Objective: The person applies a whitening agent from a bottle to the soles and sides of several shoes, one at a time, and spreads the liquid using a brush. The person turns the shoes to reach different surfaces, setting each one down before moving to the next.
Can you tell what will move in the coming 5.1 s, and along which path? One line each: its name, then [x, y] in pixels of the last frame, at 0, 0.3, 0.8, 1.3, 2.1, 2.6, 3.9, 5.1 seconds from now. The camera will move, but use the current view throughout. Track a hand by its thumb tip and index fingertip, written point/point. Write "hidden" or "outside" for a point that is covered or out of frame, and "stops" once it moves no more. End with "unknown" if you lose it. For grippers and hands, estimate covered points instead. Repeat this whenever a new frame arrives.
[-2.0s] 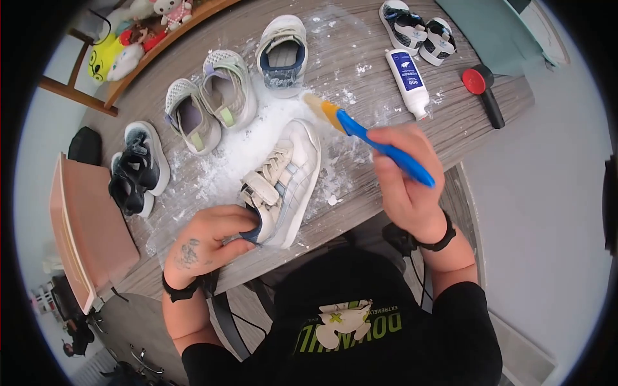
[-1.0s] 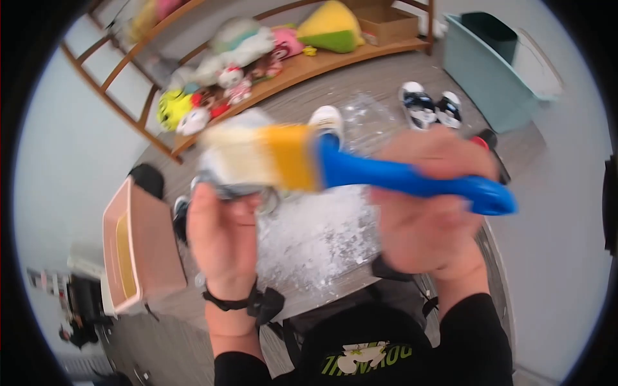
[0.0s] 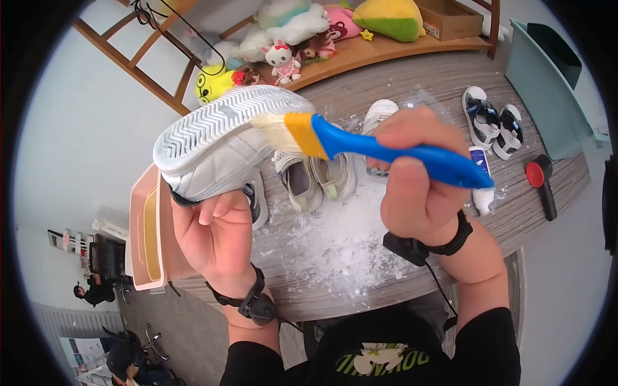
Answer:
blue-handled paintbrush: [359, 145] [397, 106] [330, 190] [407, 103] [478, 61] [467, 70] [396, 208] [403, 181]
white velcro sneaker with navy lining: [227, 143] [217, 147] [397, 128] [423, 137] [427, 128] stops
black mesh sneaker with white toe: [480, 116] [480, 116] [480, 116] [480, 116] [482, 119] [480, 113] [355, 244] [359, 258]
left hand: [173, 186]/[177, 162] [161, 203]/[163, 180] [403, 171]/[405, 153] [430, 168]/[433, 157] [499, 123]/[493, 117] [499, 128]/[494, 118] [337, 298]/[340, 287] [321, 298]/[324, 288]
right hand: [387, 162]/[381, 138] [416, 109]/[411, 92] [350, 295]/[360, 264] [401, 252]/[417, 226] [458, 260]/[461, 233] [462, 272]/[459, 240] [408, 211]/[403, 206] [420, 189]/[417, 180]

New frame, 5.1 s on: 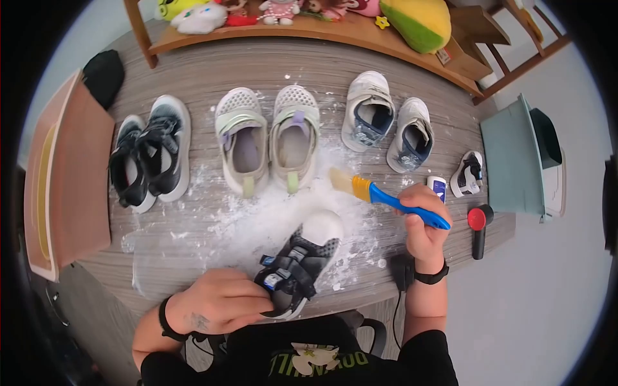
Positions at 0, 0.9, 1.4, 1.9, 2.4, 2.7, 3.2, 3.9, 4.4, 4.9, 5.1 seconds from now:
blue-handled paintbrush: [386, 199] [292, 219] [256, 186] [168, 230] [145, 222] [127, 214] [108, 212] [395, 204] [442, 195] [441, 179] [405, 183]
white velcro sneaker with navy lining: [411, 135] [411, 135] [411, 135] [411, 135] [411, 135] [411, 135] [411, 135] [411, 135] [411, 135] [425, 124] [422, 121]
black mesh sneaker with white toe: [299, 263] [299, 280] [295, 277] [275, 275] [273, 273] [272, 274] [265, 273] [285, 223] [288, 213] [275, 214] [277, 214]
beige sneaker with green heel tab: [242, 141] [242, 141] [233, 103] [239, 100] stops
black and grey sneaker with white sole: [130, 164] [130, 164] [130, 164] [130, 164] [130, 164] [130, 164] [115, 148] [130, 139] stops
left hand: [260, 315]/[268, 306] [259, 325]/[264, 317] [256, 322]/[263, 315] [251, 317]/[253, 311] [247, 318]/[255, 307] [250, 317]/[257, 308] [250, 315]/[253, 306] [261, 282]/[261, 270] [258, 267]/[261, 255] [250, 271]/[250, 258] [251, 272]/[250, 259]
right hand: [404, 215]/[402, 203] [324, 227]/[308, 220] [285, 197]/[266, 187] [191, 233]/[166, 227] [160, 221]/[140, 217] [142, 218]/[127, 214] [124, 216]/[106, 204] [415, 189]/[409, 187] [450, 186]/[446, 185] [440, 179]/[441, 171] [406, 193]/[409, 181]

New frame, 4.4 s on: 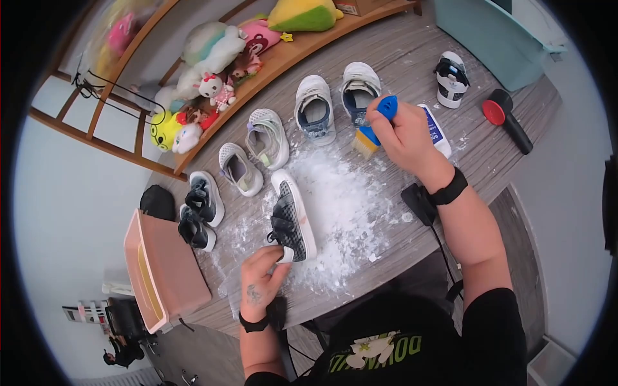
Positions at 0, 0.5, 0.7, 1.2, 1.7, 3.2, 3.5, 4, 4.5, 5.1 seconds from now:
blue-handled paintbrush: [375, 128] [367, 116] [332, 148] [333, 128] [349, 127] [322, 173] [327, 165] [324, 175] [327, 189] [337, 169]
white velcro sneaker with navy lining: [361, 91] [364, 78] stops
white velcro sneaker with navy lining: [315, 109] [315, 109] [315, 109] [318, 90] stops
black mesh sneaker with white toe: [291, 218] [288, 223] [289, 222] [288, 223] [282, 222] [282, 225] [284, 223] [283, 222] [283, 223] [277, 224]
right hand: [372, 115]/[373, 117] [363, 117]/[362, 110] [338, 152]/[332, 143] [337, 136]/[333, 125] [355, 128]/[355, 118] [335, 172]/[328, 164] [340, 163]/[333, 153] [335, 182]/[332, 170] [333, 189]/[332, 174] [346, 163]/[343, 154]

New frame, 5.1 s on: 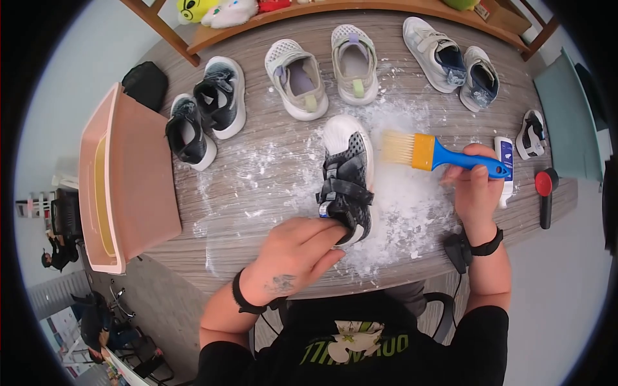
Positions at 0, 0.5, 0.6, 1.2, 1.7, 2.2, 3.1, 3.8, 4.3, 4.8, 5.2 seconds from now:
blue-handled paintbrush: [447, 157] [450, 157] [452, 158] [469, 153] [438, 157] [444, 186] [452, 180] stops
black mesh sneaker with white toe: [346, 180] [345, 178] [345, 178] [344, 179] [342, 184] [336, 189] [344, 187] [342, 180] [346, 190] stops
white whitener bottle with blue label: [504, 170] [504, 170] [504, 170] [504, 170] [504, 170] [504, 170] [505, 153] [501, 141] [435, 116] [424, 126] [423, 132]
left hand: [338, 253]/[342, 230] [337, 253]/[341, 231] [336, 252]/[340, 232] [332, 252]/[337, 232] [330, 253]/[336, 233] [329, 254]/[326, 239] [325, 252]/[324, 238] [320, 249]/[325, 233] stops
right hand: [481, 169]/[463, 148] [487, 165]/[468, 146] [490, 166]/[470, 147] [503, 158]/[486, 149] [473, 175]/[454, 155] [474, 176]/[458, 175] [507, 157]/[521, 145] [518, 132]/[493, 103] [423, 117]/[431, 70] [412, 132]/[416, 85] [413, 140]/[411, 95]

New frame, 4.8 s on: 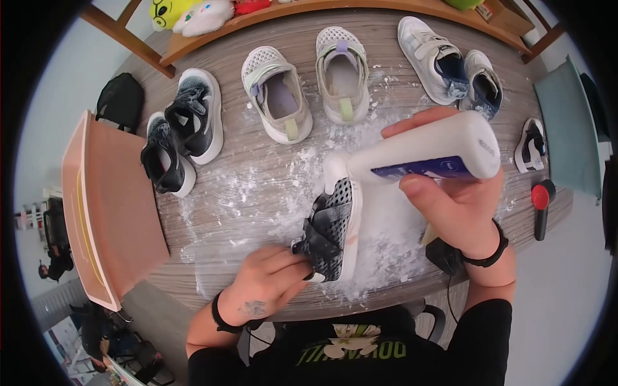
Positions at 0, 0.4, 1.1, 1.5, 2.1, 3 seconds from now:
white whitener bottle with blue label: [420, 154] [420, 163] [408, 162] [405, 176] [410, 191] [425, 177]
right hand: [408, 182]/[417, 119] [408, 191]/[410, 134] [387, 195]/[388, 146] [380, 206]/[390, 152] [376, 215]/[391, 164] [396, 208]/[402, 159]

